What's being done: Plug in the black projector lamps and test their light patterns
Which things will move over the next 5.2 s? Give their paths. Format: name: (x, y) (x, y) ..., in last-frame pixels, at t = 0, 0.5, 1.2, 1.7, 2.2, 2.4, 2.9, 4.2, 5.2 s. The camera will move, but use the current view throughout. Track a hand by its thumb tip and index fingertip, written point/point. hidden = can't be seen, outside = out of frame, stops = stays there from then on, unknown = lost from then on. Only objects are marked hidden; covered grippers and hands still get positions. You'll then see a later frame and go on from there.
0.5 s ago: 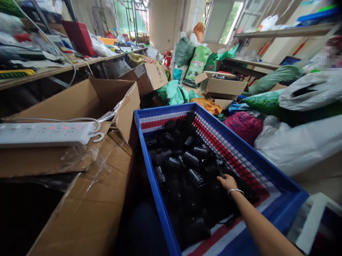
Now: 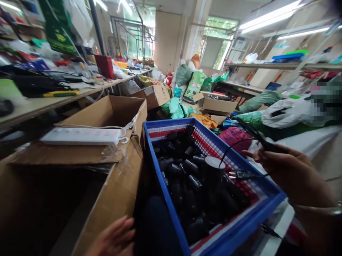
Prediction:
black projector lamp with cord: (214, 174) (142, 213) (94, 225) (17, 209) (53, 200) (54, 198) (57, 192) (34, 191) outside

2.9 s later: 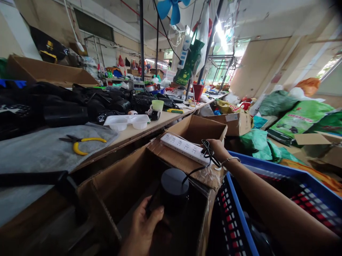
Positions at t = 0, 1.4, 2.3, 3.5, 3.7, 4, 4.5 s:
black projector lamp with cord: (174, 191) (163, 180) (164, 180) (166, 174) (167, 168) (171, 164) (173, 163)
left hand: (164, 203)/(158, 198) (153, 203)/(150, 196) (153, 198)/(152, 190) (151, 195)/(150, 187) (151, 190)/(151, 182) (151, 187)/(151, 179) (152, 187)/(152, 181)
right hand: (200, 145)/(205, 148) (203, 153)/(205, 153) unknown

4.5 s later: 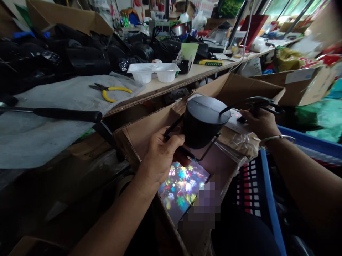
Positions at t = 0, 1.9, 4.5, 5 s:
black projector lamp with cord: (205, 123) (202, 140) hidden hidden
black projector lamp with cord: hidden hidden (268, 190) outside
left hand: (186, 138)/(184, 133) (190, 149)/(180, 135) (212, 172)/(215, 157) unknown
right hand: (241, 113)/(243, 114) (267, 126)/(267, 115) (263, 193)/(262, 191) outside

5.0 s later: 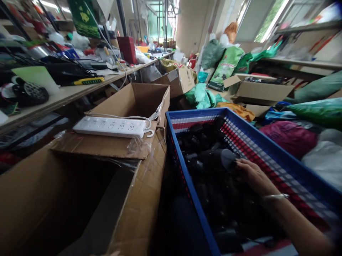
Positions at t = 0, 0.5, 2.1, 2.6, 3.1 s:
black projector lamp with cord: (222, 162) outside outside (80, 190) (76, 186)

